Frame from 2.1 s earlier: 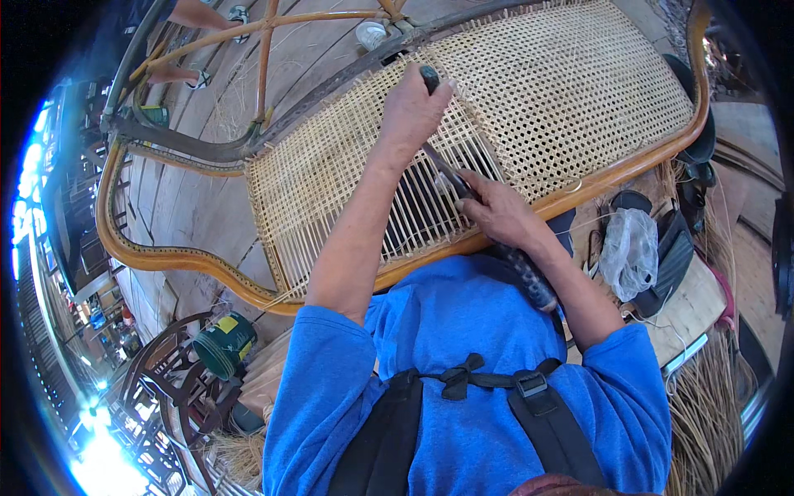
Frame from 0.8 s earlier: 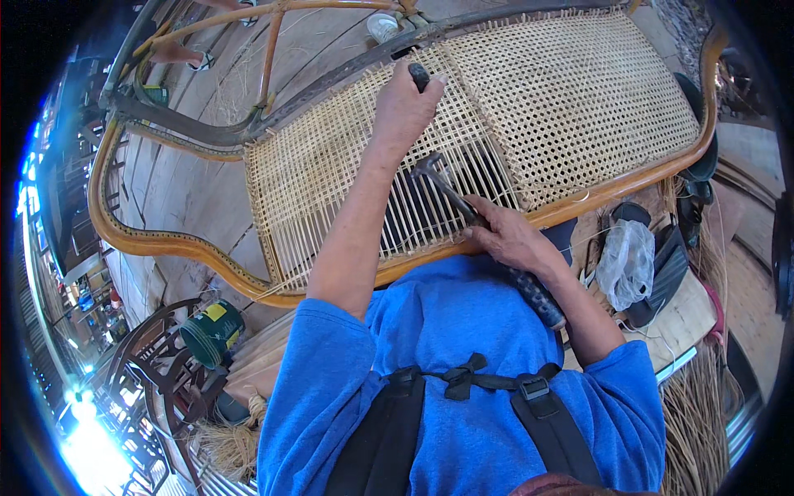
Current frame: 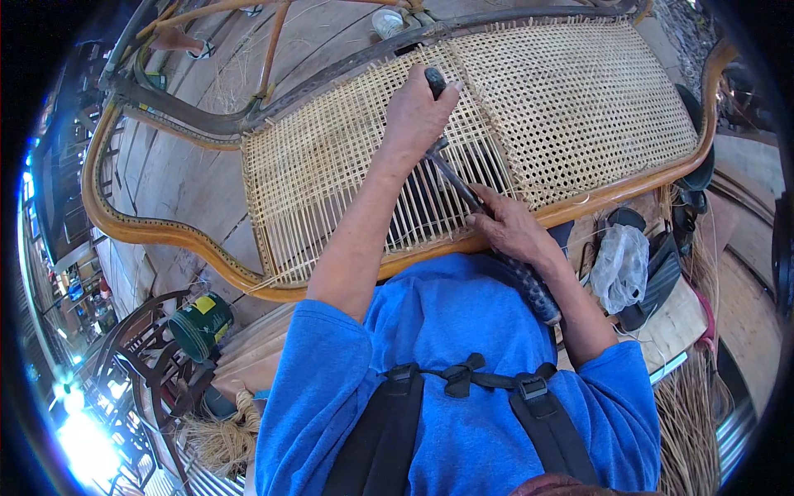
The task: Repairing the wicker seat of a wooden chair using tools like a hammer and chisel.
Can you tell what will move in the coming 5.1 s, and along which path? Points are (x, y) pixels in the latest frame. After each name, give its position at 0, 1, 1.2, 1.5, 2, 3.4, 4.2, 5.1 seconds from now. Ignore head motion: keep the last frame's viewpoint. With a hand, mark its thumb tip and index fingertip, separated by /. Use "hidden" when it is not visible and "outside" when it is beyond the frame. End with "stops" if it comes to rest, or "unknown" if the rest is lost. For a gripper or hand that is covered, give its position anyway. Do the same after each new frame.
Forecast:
claw hammer with dark patterned grip: (493, 223) (496, 225) (499, 227) (498, 225) (496, 209) (493, 191) (482, 198) hidden
dark-handled chisel knife: (434, 84) (449, 78) (447, 85) (450, 84) (428, 56) (435, 41) (444, 55) (499, 254)
left hand: (460, 87)/(433, 89) (475, 82)/(445, 81) (474, 89)/(443, 87) (475, 89)/(446, 86) (453, 58)/(425, 56) (459, 42)/(430, 39) (467, 57)/(441, 54) (489, 263)/(499, 245)
right hand: (474, 218)/(474, 189) (475, 211)/(468, 183) (479, 220)/(474, 201) (477, 215)/(472, 190) (476, 201)/(476, 175) (475, 177)/(471, 156) (459, 180)/(455, 156) (572, 296)/(577, 283)

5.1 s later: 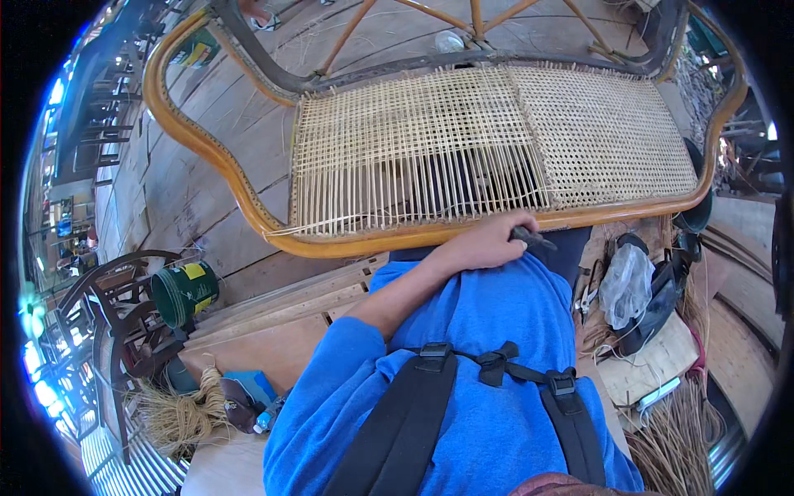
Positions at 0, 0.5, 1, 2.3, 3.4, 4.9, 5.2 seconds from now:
dark-handled chisel knife: (531, 239) (584, 235) hidden hidden hidden hidden hidden
thin rattan cane strand: hidden hidden (587, 160) (530, 128) (540, 167) (531, 164) (527, 167)
left hand: (522, 246)/(531, 232) (574, 251)/(570, 243) (585, 173)/(582, 175) (499, 143)/(494, 145) (526, 171)/(521, 178) (511, 175)/(506, 181) (508, 175)/(503, 181)
right hand: (576, 314)/(581, 304) (624, 306)/(623, 296) (586, 159)/(577, 162) (561, 120)/(561, 122) (551, 168)/(553, 170) (546, 170)/(553, 174) (543, 170)/(549, 174)

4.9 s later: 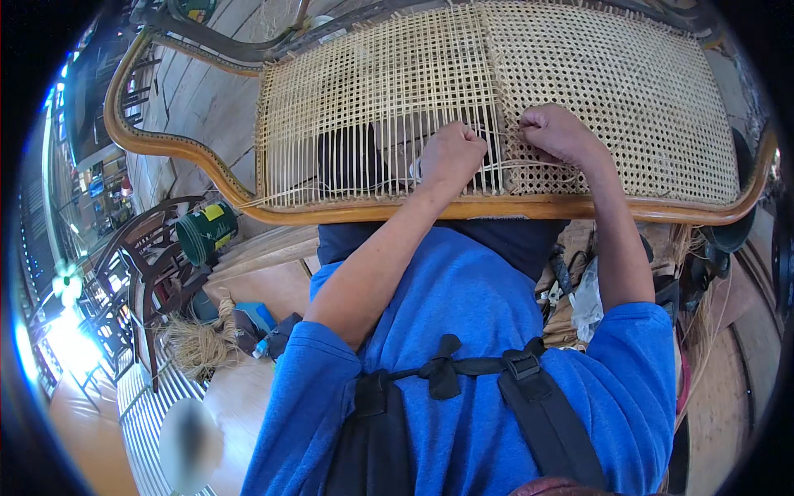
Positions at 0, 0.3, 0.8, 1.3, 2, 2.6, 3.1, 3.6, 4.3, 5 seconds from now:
thin rattan cane strand: (502, 128) (495, 131) (490, 130) (500, 129) (498, 130) (500, 131) (491, 130) (484, 128) stops
left hand: (474, 140)/(470, 145) (467, 140)/(463, 146) (466, 142)/(465, 144) (470, 133)/(471, 121) (470, 140)/(464, 144) (466, 140)/(464, 142) (461, 140)/(455, 145) (455, 139)/(454, 144) (450, 143)/(452, 150) (441, 145)/(439, 150)
right hand: (521, 137)/(530, 143) (516, 137)/(527, 141) (510, 129)/(520, 129) (530, 132)/(533, 137) (523, 131)/(530, 137) (534, 134)/(530, 139) (516, 128)/(521, 133) (511, 125)/(517, 125) (517, 131)/(518, 132) (509, 126)/(516, 123)

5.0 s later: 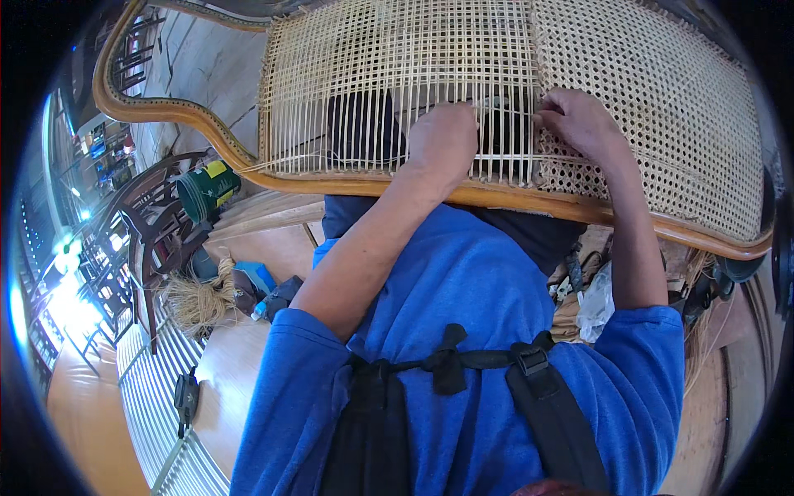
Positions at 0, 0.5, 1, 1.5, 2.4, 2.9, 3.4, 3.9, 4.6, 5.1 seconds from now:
thin rattan cane strand: (509, 112) (506, 111) (502, 112) (505, 114) (497, 114) (504, 103) (512, 92) (392, 88) (379, 98) (390, 105)
left hand: (464, 122)/(461, 126) (465, 119)/(464, 119) (456, 125)/(454, 129) (458, 127)/(458, 131) (448, 125)/(446, 132) (455, 106)/(459, 97) (472, 99)/(468, 98) (272, 98)/(272, 99) (259, 115)/(260, 116) (260, 117)/(261, 118)
right hand: (542, 111)/(549, 109) (546, 113)/(546, 113) (540, 114)/(548, 113) (547, 113)/(550, 119) (546, 118)/(549, 123) (554, 102)/(547, 84) (572, 97)/(571, 88) (553, 99)/(566, 103) (555, 100)/(567, 103) (560, 101)/(569, 101)

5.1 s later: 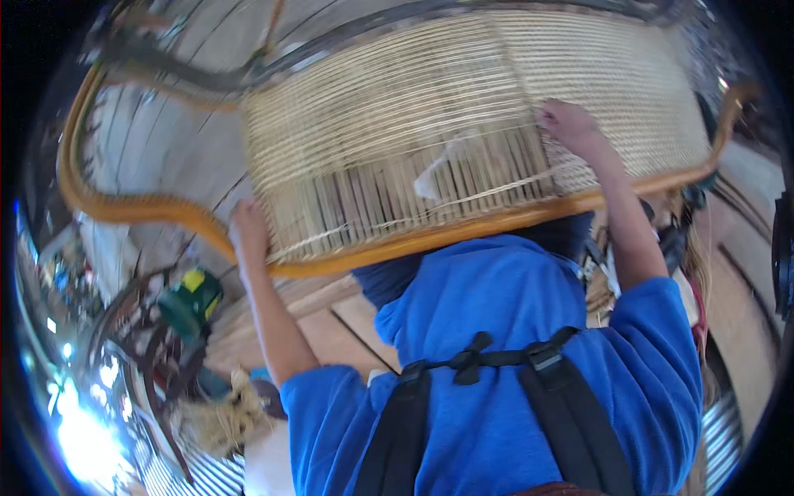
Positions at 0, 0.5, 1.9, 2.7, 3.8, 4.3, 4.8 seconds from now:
dark-handled chisel knife: hidden hidden hidden hidden (619, 221) (624, 182) (627, 130)
thin rattan cane strand: (399, 161) (392, 154) (392, 141) (396, 140) (382, 146) stops
left hand: (255, 204)/(254, 205) (255, 202)/(253, 202) (530, 122)/(527, 116) (528, 121)/(521, 119) (522, 139)/(526, 124) (479, 177)/(476, 161) (483, 174)/(476, 155)
right hand: (544, 118)/(548, 116) (542, 116)/(543, 114) (540, 122)/(542, 118) (546, 134)/(536, 119) (614, 233)/(615, 226) (602, 226)/(611, 208) (646, 138)/(624, 137)

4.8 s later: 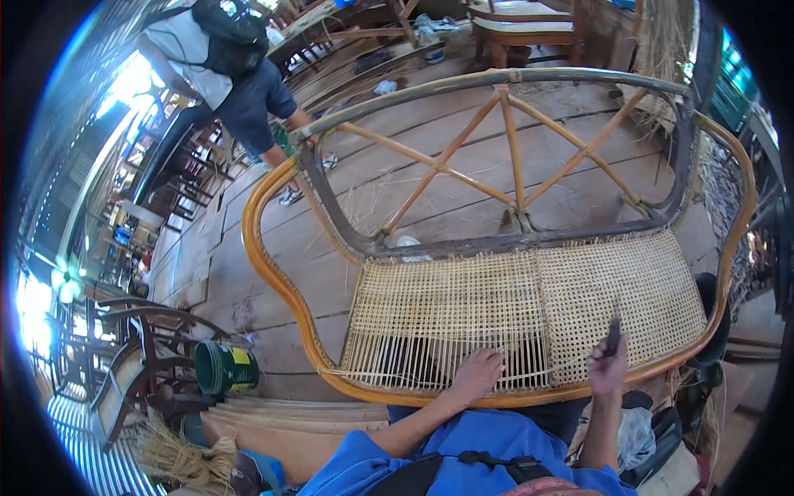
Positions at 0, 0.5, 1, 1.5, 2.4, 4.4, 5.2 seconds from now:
dark-handled chisel knife: (614, 332) (569, 308) (577, 306) (573, 305) (573, 305) (595, 297) (594, 308)
left hand: (502, 370)/(501, 356) (502, 373)/(500, 363) (510, 365)/(510, 350) outside (440, 480)/(515, 413) (487, 416)/(487, 413) (470, 394)/(473, 404)
right hand: (630, 334)/(611, 338) (557, 323)/(560, 320) (564, 317)/(568, 323) (562, 316)/(566, 322) (562, 316)/(565, 320) (591, 308)/(597, 303) (590, 321)/(598, 317)

